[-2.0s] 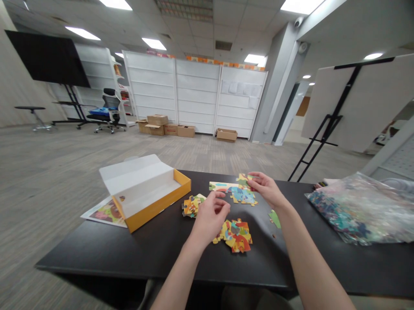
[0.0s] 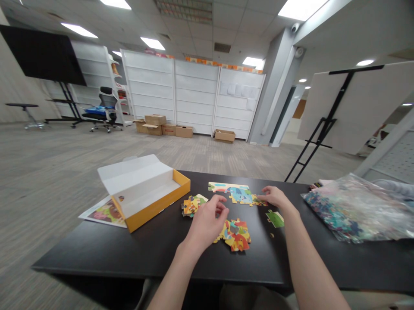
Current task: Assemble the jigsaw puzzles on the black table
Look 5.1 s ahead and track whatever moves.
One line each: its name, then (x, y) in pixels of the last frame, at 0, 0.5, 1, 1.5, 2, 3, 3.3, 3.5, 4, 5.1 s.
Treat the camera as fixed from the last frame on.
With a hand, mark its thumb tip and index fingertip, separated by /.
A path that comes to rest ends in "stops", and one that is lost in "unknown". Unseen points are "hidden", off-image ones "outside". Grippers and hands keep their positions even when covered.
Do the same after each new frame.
yellow multicolored puzzle piece: hidden (226, 230) (224, 230) (227, 213) (231, 209) (237, 209) (239, 209) (238, 209) (228, 206) (227, 197)
left hand: (226, 210)/(228, 204) (224, 211)/(227, 209) (224, 246)/(227, 221) (228, 222)/(233, 195) (228, 218)/(232, 199) (231, 233)/(228, 221) (231, 233)/(229, 221) (231, 232)/(229, 221) (234, 237)/(232, 225) (233, 233)/(233, 225)
right hand: (258, 196)/(262, 193) (254, 199)/(258, 199) (253, 198)/(258, 198) (240, 195)/(239, 197) (234, 202)/(233, 199) (239, 209)/(240, 204) (241, 209)/(240, 203) (241, 209)/(240, 203) (231, 205)/(230, 200) (231, 193)/(228, 192)

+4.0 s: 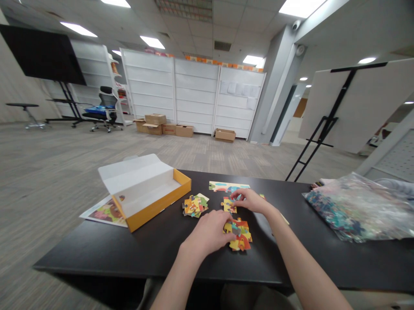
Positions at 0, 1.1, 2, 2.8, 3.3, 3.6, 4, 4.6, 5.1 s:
yellow multicolored puzzle piece: (229, 205) (228, 196) (226, 197) (225, 197) (228, 199) hidden hidden hidden hidden
orange and yellow puzzle piece: (193, 205) (193, 205) (193, 205) (198, 204) (213, 204) (224, 192) (224, 196) (217, 199) (216, 198)
left hand: (235, 236)/(233, 224) (235, 233)/(234, 224) (232, 226)/(231, 221) (195, 213)/(195, 195) (214, 213)/(212, 195) (217, 212)/(215, 194) (204, 211)/(208, 206) (199, 211)/(203, 207) (201, 212)/(203, 207)
right hand: (232, 204)/(231, 199) (232, 192)/(229, 192) (229, 199)/(227, 196) (230, 200)/(229, 198) (227, 196)/(227, 198) (227, 189)/(229, 188) (226, 189)/(226, 189) (221, 202)/(220, 197) (220, 202)/(219, 196)

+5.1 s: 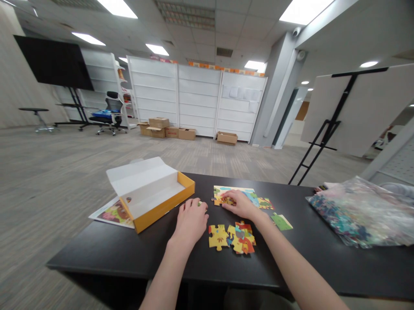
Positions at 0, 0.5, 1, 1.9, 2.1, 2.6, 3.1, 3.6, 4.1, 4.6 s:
green puzzle piece with a cream edge: hidden hidden (200, 205) (202, 204) (209, 201) (225, 191) (215, 191) stops
joined puzzle section with a blue elephant: (239, 191) (239, 191) (241, 191) (247, 194) (249, 197) stops
left hand: (205, 214)/(207, 210) (203, 211)/(206, 203) (199, 211)/(197, 198) (200, 213)/(201, 195) (209, 210)/(208, 194) (215, 217)/(217, 210) (213, 216)/(212, 211) (209, 214)/(210, 211) (192, 204)/(194, 203) (194, 213)/(192, 202)
right hand: (223, 205)/(222, 199) (224, 206)/(223, 202) (225, 205)/(224, 204) (225, 199)/(226, 200) (216, 203)/(220, 199) (227, 191)/(229, 185) (220, 192)/(217, 188) (217, 197)/(217, 195) (218, 196)/(216, 195) (220, 204)/(218, 197)

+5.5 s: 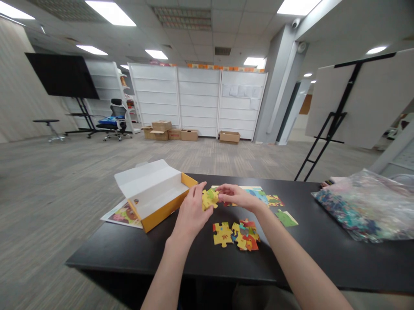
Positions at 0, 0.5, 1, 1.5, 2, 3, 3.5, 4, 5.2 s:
yellow and lime puzzle piece: (210, 199) (245, 197) (229, 216) (228, 221) (228, 221) hidden hidden hidden hidden
yellow puzzle piece with an orange motif: (223, 234) hidden hidden hidden hidden (250, 218) (252, 203) (251, 209) (253, 220)
stack of red and yellow puzzle pieces: (245, 235) (248, 236) (266, 254) (270, 252) (284, 240) (287, 234) (287, 237) (287, 237) (285, 234)
left hand: (209, 205)/(207, 184) (255, 250)/(246, 224) (284, 277)/(273, 243) (286, 274)/(273, 240) (298, 263)/(285, 229) (247, 226)/(254, 209) (256, 210)/(247, 197) (248, 212)/(243, 202) (251, 233)/(251, 213)
right hand: (217, 196)/(216, 193) (247, 197)/(248, 193) (233, 214)/(230, 207) (235, 217)/(229, 206) (264, 207)/(260, 203) (283, 243)/(273, 221) (259, 207)/(261, 206) (254, 201)/(252, 196) (276, 236)/(271, 227)

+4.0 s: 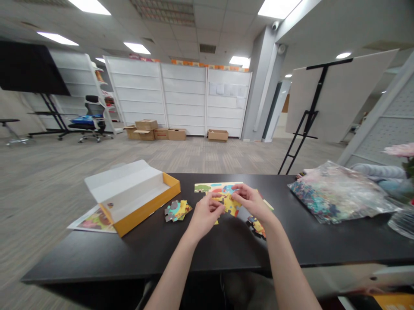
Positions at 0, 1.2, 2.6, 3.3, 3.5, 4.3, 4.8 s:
yellow puzzle piece with an orange motif: (230, 204) (232, 215) (238, 224) (235, 212) (233, 209) (239, 209) (237, 205)
stack of red and yellow puzzle pieces: (257, 226) (263, 224) (269, 223) hidden hidden (271, 226) (271, 226)
left hand: (226, 207)/(222, 198) (231, 227)/(231, 208) (224, 227)/(220, 208) (212, 224)/(211, 214) (212, 223)/(211, 214) (213, 223)/(213, 213) (214, 222)/(214, 213)
right hand: (231, 196)/(231, 191) (253, 227)/(249, 219) (260, 211)/(257, 207) (241, 219)/(234, 208) (238, 215)/(233, 203) (244, 216)/(238, 202) (243, 212)/(237, 200)

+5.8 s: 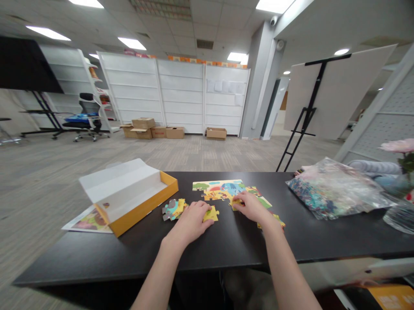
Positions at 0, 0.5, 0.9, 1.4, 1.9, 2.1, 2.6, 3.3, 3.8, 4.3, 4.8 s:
yellow and blue-gray puzzle piece: hidden (269, 220) (271, 217) (265, 214) (251, 200) (231, 200) (219, 203) (216, 204) (224, 203) stops
left hand: (212, 220)/(212, 213) (211, 219)/(212, 213) (210, 219)/(211, 211) (210, 219)/(212, 210) (215, 212)/(217, 206) (228, 209)/(225, 200) (217, 202)/(217, 195) (213, 211)/(215, 203) (221, 212)/(225, 206) stops
right hand: (235, 205)/(233, 203) (264, 197)/(262, 195) (267, 225)/(266, 211) (263, 226)/(260, 209) (251, 210)/(249, 193) (234, 210)/(234, 189) (225, 204)/(224, 201) (243, 199)/(242, 196) (241, 206)/(237, 206) (241, 207)/(237, 206) (238, 209)/(235, 208)

